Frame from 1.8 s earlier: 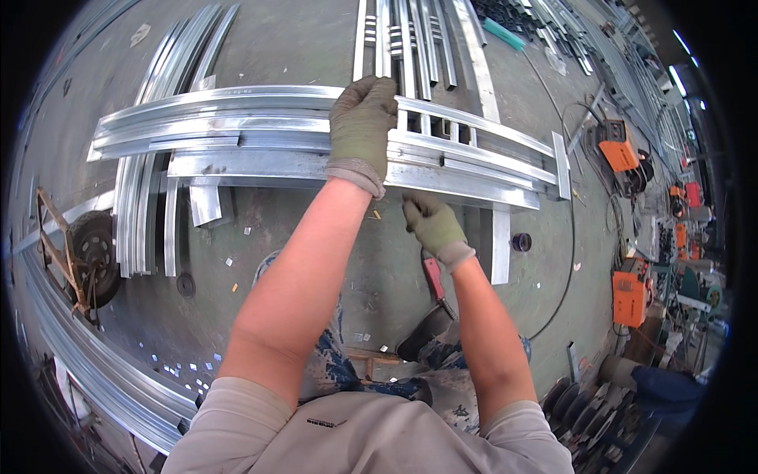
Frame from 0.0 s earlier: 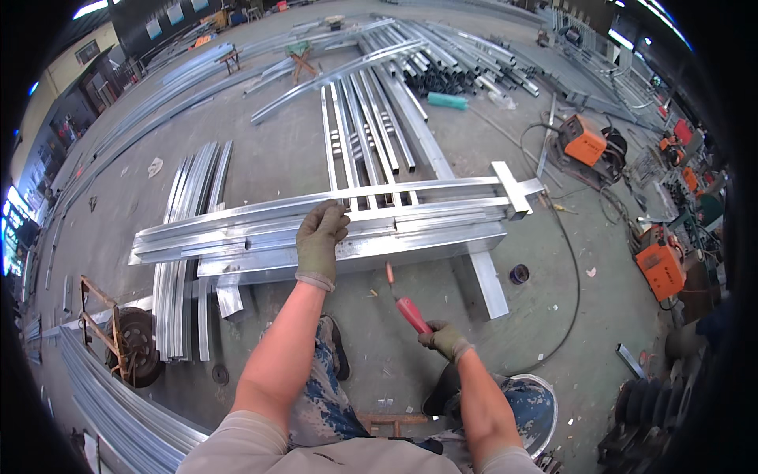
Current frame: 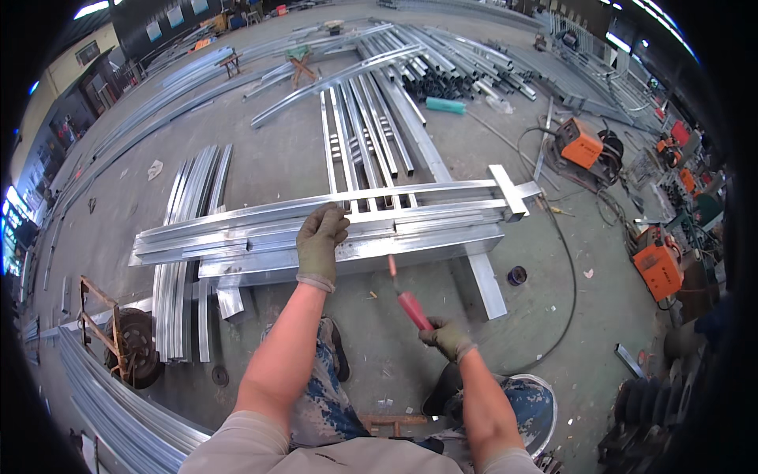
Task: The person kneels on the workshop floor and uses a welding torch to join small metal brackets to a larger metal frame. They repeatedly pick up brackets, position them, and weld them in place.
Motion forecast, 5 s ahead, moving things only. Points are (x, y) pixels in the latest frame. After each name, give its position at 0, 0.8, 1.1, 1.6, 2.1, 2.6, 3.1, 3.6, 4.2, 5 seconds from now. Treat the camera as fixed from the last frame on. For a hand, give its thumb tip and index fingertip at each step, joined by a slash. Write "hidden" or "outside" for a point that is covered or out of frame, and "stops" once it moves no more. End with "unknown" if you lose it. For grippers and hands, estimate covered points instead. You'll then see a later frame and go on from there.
red-handled welding torch: (413, 310) (474, 255) (461, 241) (479, 219) (473, 226) (454, 225) (449, 220) (446, 222) (443, 217) (442, 216)
small wooden stool: (392, 423) (408, 423) (408, 421) (410, 396) (396, 397) stops
left hand: (333, 209)/(336, 206) (402, 429)/(392, 433) (407, 411)/(398, 416) (412, 373)/(405, 377) (411, 308)/(402, 295) (409, 208)/(392, 184) (411, 209)/(395, 186) stops
right hand: (420, 334)/(420, 324) (451, 261)/(459, 242) (438, 265)/(443, 252) (454, 246)/(457, 229) (466, 226)/(456, 230) (450, 228)/(442, 239) (442, 226)/(436, 240) (440, 228)/(435, 240) (440, 225)/(434, 235) (442, 222)/(436, 233)

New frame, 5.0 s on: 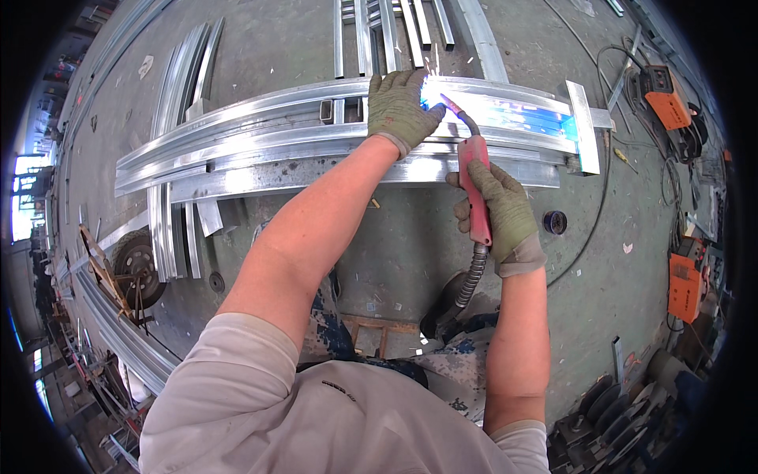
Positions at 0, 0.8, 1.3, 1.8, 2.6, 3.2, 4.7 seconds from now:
red-handled welding torch: (475, 169) (485, 170) (458, 173) (449, 168) (455, 165) (453, 165) (422, 163)
left hand: (441, 106)/(422, 70) (441, 107)/(420, 70) (419, 108)/(386, 71) (416, 105)/(391, 72) (416, 107)/(391, 73) (417, 108)/(392, 73) (391, 108)/(364, 73)
right hand: (475, 161)/(464, 165) (484, 161)/(474, 162) (456, 167)/(448, 169) (447, 159)/(440, 165) (452, 158)/(447, 161) (452, 158)/(446, 160) (414, 159)/(415, 159)

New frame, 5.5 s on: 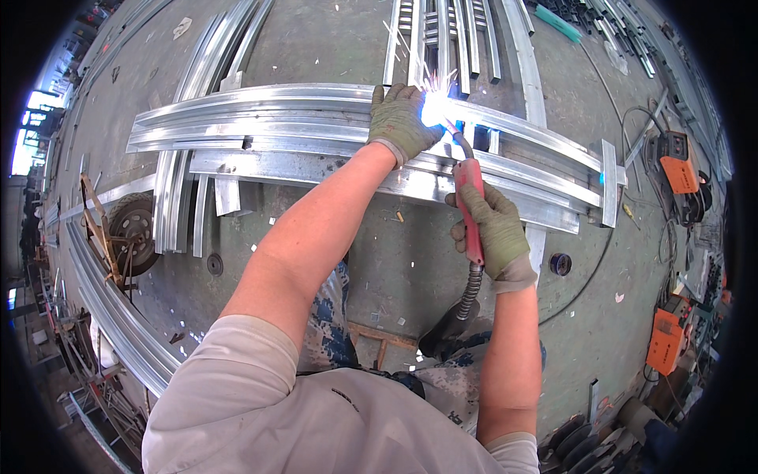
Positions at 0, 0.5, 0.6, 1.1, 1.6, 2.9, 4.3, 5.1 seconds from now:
red-handled welding torch: (477, 190) (481, 189) (474, 189) (450, 189) (448, 186) (459, 186) (589, 214) (583, 190)
small wooden stool: (383, 342) (383, 342) (383, 342) (383, 342) (383, 342) (383, 342) (399, 349) (398, 332)
left hand: (437, 131)/(421, 90) (426, 131)/(408, 83) (417, 132)/(397, 82) (427, 125)/(396, 82) (421, 126)/(396, 85) (421, 122)/(398, 83) (402, 360)/(396, 354) (430, 306)/(426, 295)

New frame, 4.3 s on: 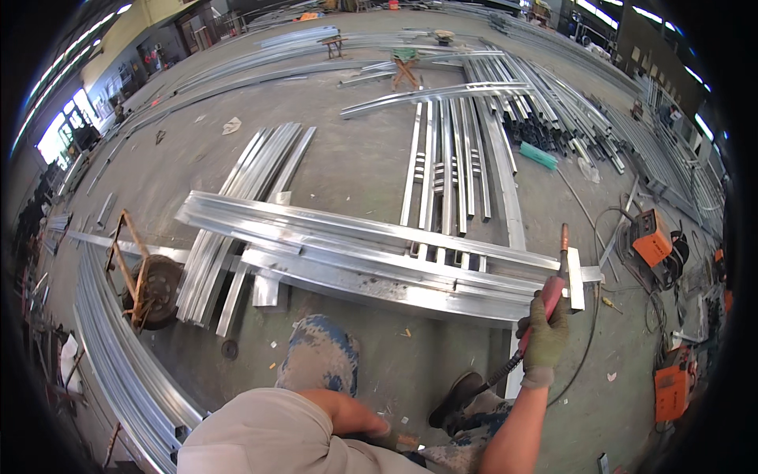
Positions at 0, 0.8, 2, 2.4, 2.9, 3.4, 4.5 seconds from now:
red-handled welding torch: (551, 296) (547, 283) (558, 286) (552, 241) (503, 237) (505, 215) (484, 245)
small wooden stool: (400, 442) (397, 423) stops
left hand: (402, 453)/(396, 450) (431, 402)/(427, 394) (399, 229)/(392, 220) (401, 235)/(394, 226) (398, 236)/(389, 227) (396, 238)/(387, 230) (395, 244)/(387, 234)
right hand: (537, 299)/(543, 289) (538, 283)/(540, 273) (550, 282)/(551, 274) (545, 238)/(543, 236) (498, 244)/(500, 248) (503, 224)/(503, 225) (485, 252)/(489, 255)

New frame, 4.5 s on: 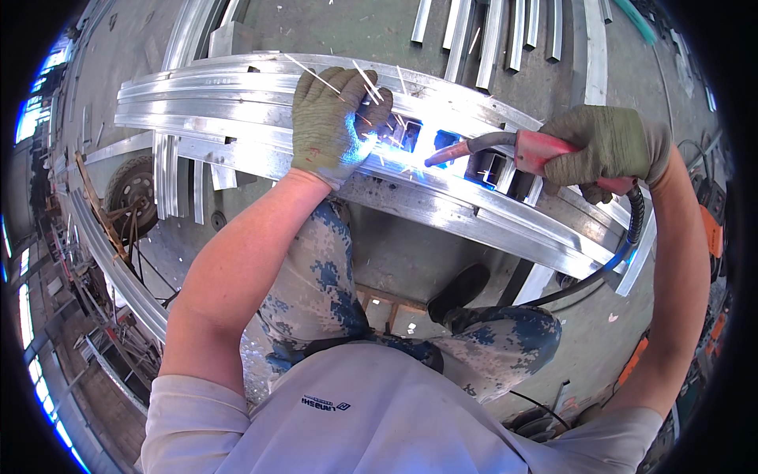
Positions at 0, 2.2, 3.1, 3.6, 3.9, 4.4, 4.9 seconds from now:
red-handled welding torch: (548, 153) (568, 166) (601, 187) (596, 186) stops
left hand: (383, 100)/(370, 81) (371, 96)/(361, 79) (369, 90)/(357, 76) stops
right hand: (546, 178)/(550, 167) (573, 194)/(575, 180) (602, 209)/(601, 196) (597, 215)/(596, 199) (596, 214)/(593, 199) (597, 214)/(594, 197) (595, 208)/(593, 199)

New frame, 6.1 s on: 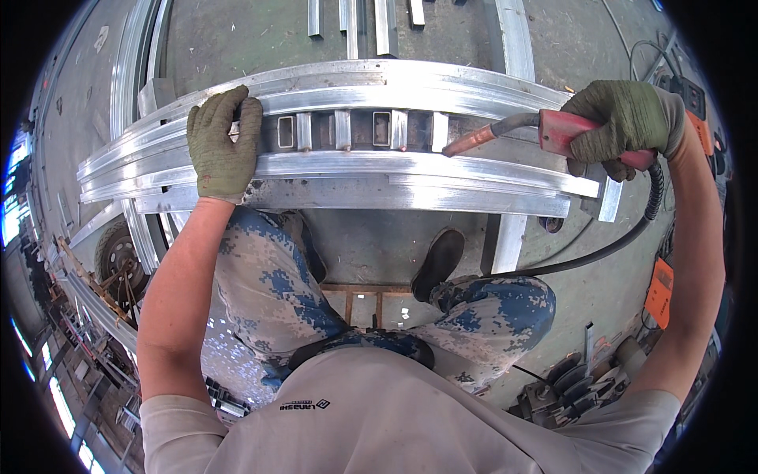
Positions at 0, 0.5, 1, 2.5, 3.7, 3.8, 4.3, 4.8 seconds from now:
red-handled welding torch: (570, 134) (568, 134) (568, 135) (585, 120) (667, 320) (615, 261) (490, 209) (476, 198)
left hand: (256, 105)/(247, 94) (255, 104)/(245, 93) (255, 106)/(247, 94) (266, 93)/(255, 83) (264, 107)/(255, 91) (253, 112)/(244, 96) (237, 126)/(236, 116) (264, 129)/(264, 119)
right hand: (574, 155)/(576, 148) (570, 160)/(578, 157) (573, 160)/(573, 152) (581, 134)/(570, 115) (654, 307)/(694, 320) (597, 262)/(644, 252) (478, 216)/(495, 203) (461, 208)/(481, 189)

